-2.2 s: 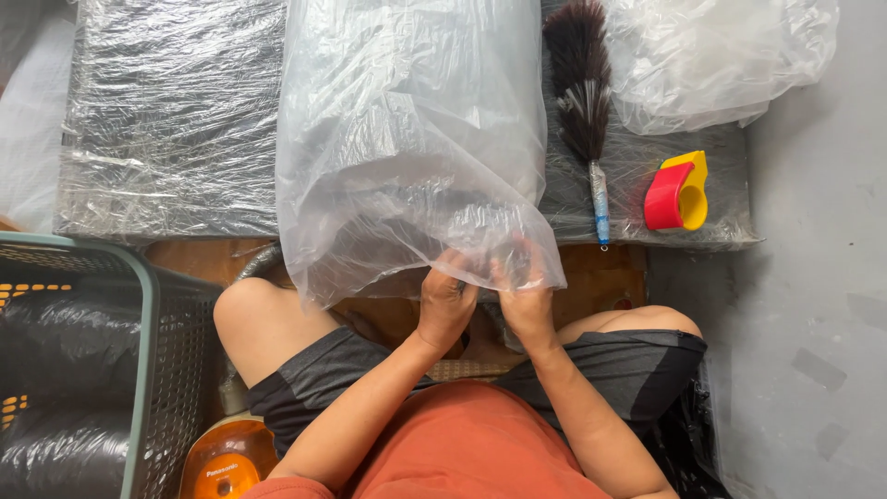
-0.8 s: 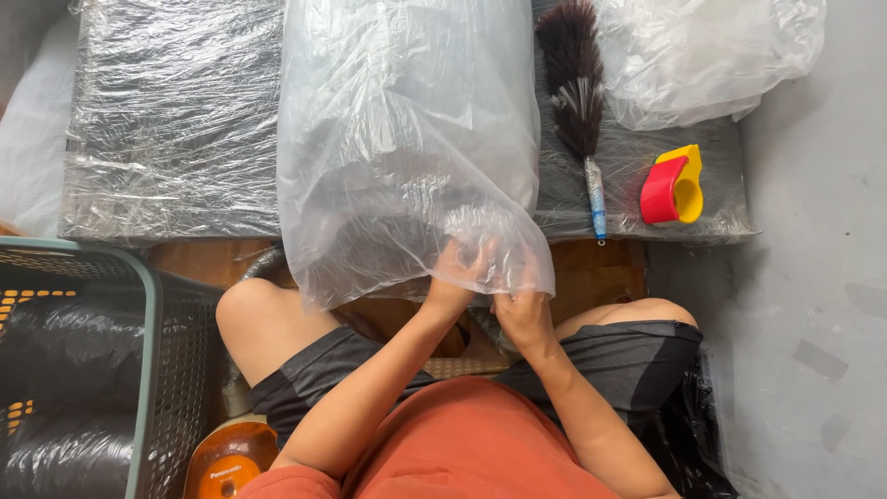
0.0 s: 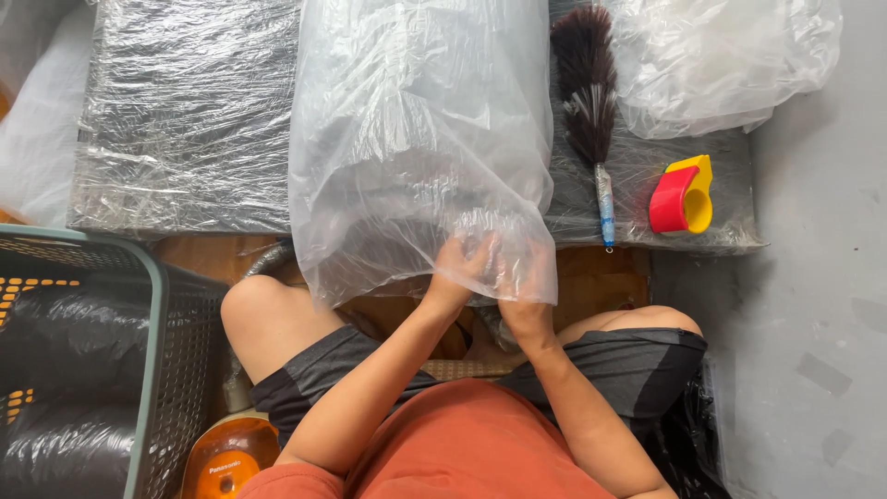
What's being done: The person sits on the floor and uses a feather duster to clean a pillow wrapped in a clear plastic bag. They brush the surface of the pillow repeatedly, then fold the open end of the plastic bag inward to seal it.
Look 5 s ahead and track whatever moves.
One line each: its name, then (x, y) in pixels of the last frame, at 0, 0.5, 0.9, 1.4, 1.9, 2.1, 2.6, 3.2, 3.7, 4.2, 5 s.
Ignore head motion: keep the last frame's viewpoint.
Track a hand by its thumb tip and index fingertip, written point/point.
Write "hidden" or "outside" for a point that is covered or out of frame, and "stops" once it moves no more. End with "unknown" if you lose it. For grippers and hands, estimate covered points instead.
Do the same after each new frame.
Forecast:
left hand: (511, 236)/(494, 233) (510, 224)/(498, 225) (506, 223)/(490, 222) (443, 232)/(434, 239) (344, 202)/(305, 206) (352, 177)/(312, 180) (365, 271)/(338, 255) (360, 229)/(310, 233) (321, 276)/(334, 251) (474, 331)/(478, 299) (527, 256)/(493, 215)
right hand: (493, 250)/(522, 225) (494, 240)/(515, 231) (488, 235)/(503, 226) (480, 219)/(486, 225) (498, 211)/(493, 217) (504, 214)/(498, 217) (500, 206)/(503, 197) (499, 218)/(509, 205) (499, 227)/(505, 233) (497, 222)/(508, 226) (505, 234)/(503, 246)

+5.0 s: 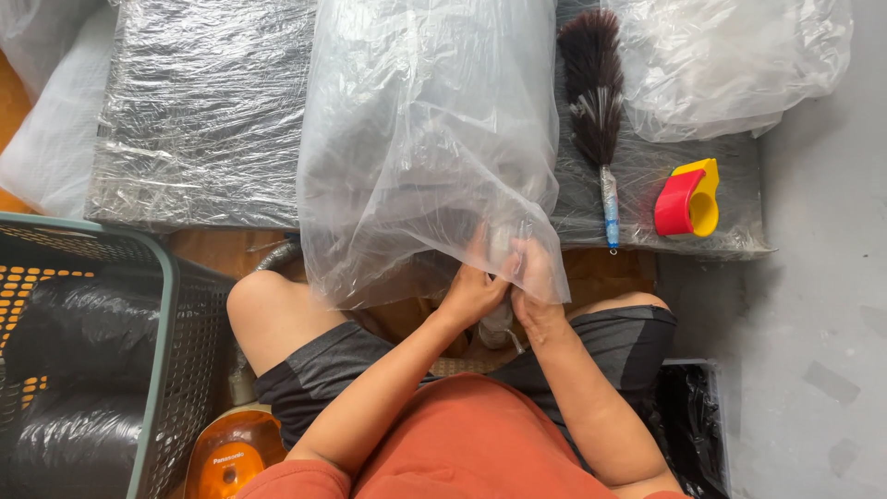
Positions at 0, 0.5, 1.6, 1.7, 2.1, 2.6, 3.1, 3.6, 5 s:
left hand: (529, 257)/(497, 216) (524, 252)/(486, 205) (526, 243)/(488, 208) (510, 251)/(482, 227) (512, 239)/(485, 204) (497, 236)/(474, 193) (470, 357)/(444, 242) (458, 269)/(465, 273) (417, 271)/(421, 267)
right hand: (507, 234)/(505, 246) (561, 282)/(548, 246) (524, 206)/(500, 209) (497, 221)/(490, 232) (486, 230)/(491, 241) (494, 236)/(493, 236) (492, 240)/(494, 238) (497, 221)/(490, 229) (478, 247)/(483, 230)

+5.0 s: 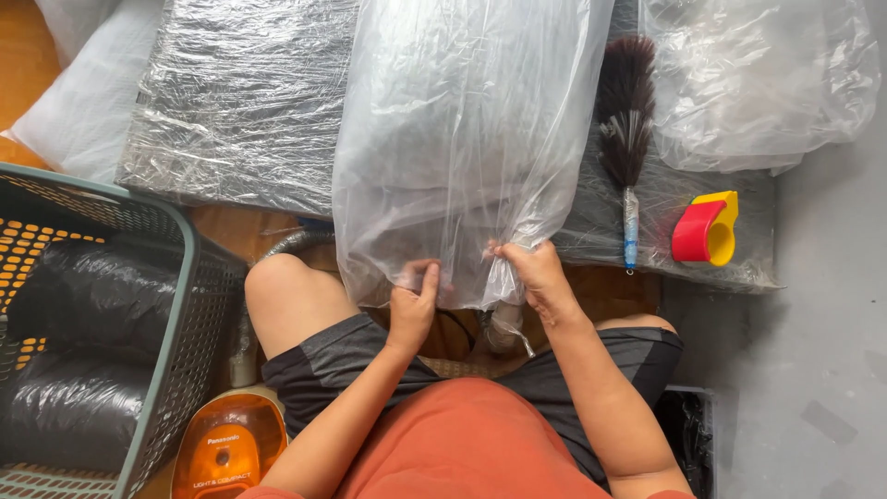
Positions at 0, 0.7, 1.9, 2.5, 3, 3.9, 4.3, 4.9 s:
pillow in clear plastic bag: (468, 132) (471, 132) (471, 131) (483, 126) (477, 128) (476, 126) (481, 120) (484, 96)
left hand: (435, 268)/(439, 266) (471, 280)/(473, 275) (392, 248)/(382, 222) (398, 234)/(399, 210) (431, 338)/(430, 355) (481, 294)/(489, 273) (432, 257)/(395, 222) (455, 202)/(419, 208)
right hand: (497, 251)/(503, 235) (491, 242)/(498, 233) (488, 246)/(499, 222) (491, 249)/(495, 230) (486, 246)/(480, 245) (477, 238)/(485, 221) (474, 245)/(483, 229) (477, 240)/(483, 231)

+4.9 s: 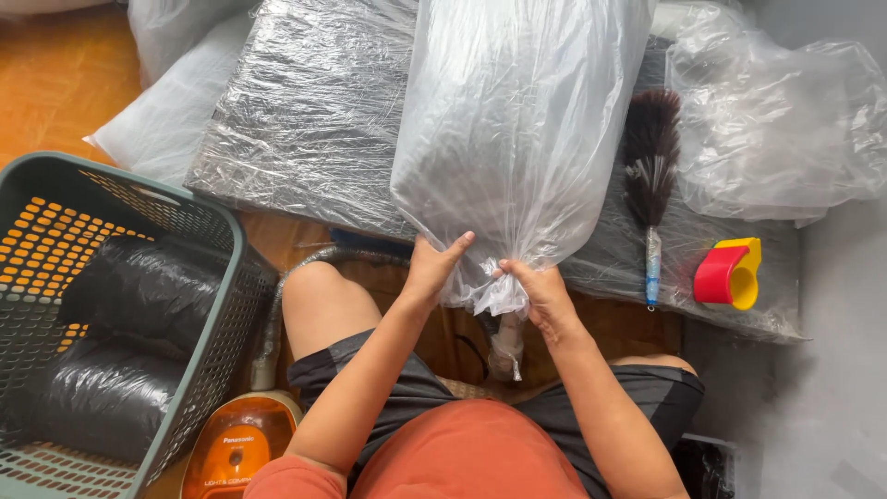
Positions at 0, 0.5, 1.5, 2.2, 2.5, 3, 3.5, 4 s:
gray vacuum hose with nozzle: (509, 340) (506, 345) (495, 350) (478, 333) (478, 346) (487, 360) stops
left hand: (483, 224)/(447, 229) (480, 234)/(470, 240) (482, 283)/(469, 274) (492, 320)/(458, 272) (439, 210)/(386, 202) (457, 213)/(396, 208) (460, 242)/(458, 254) (475, 239)/(479, 263)
right hand: (499, 264)/(506, 256) (498, 271)/(506, 260) (467, 268)/(487, 249) (453, 262)/(460, 258) (462, 261)/(466, 262) (465, 282)/(477, 268) (471, 280)/(473, 266) (468, 276)/(477, 258)

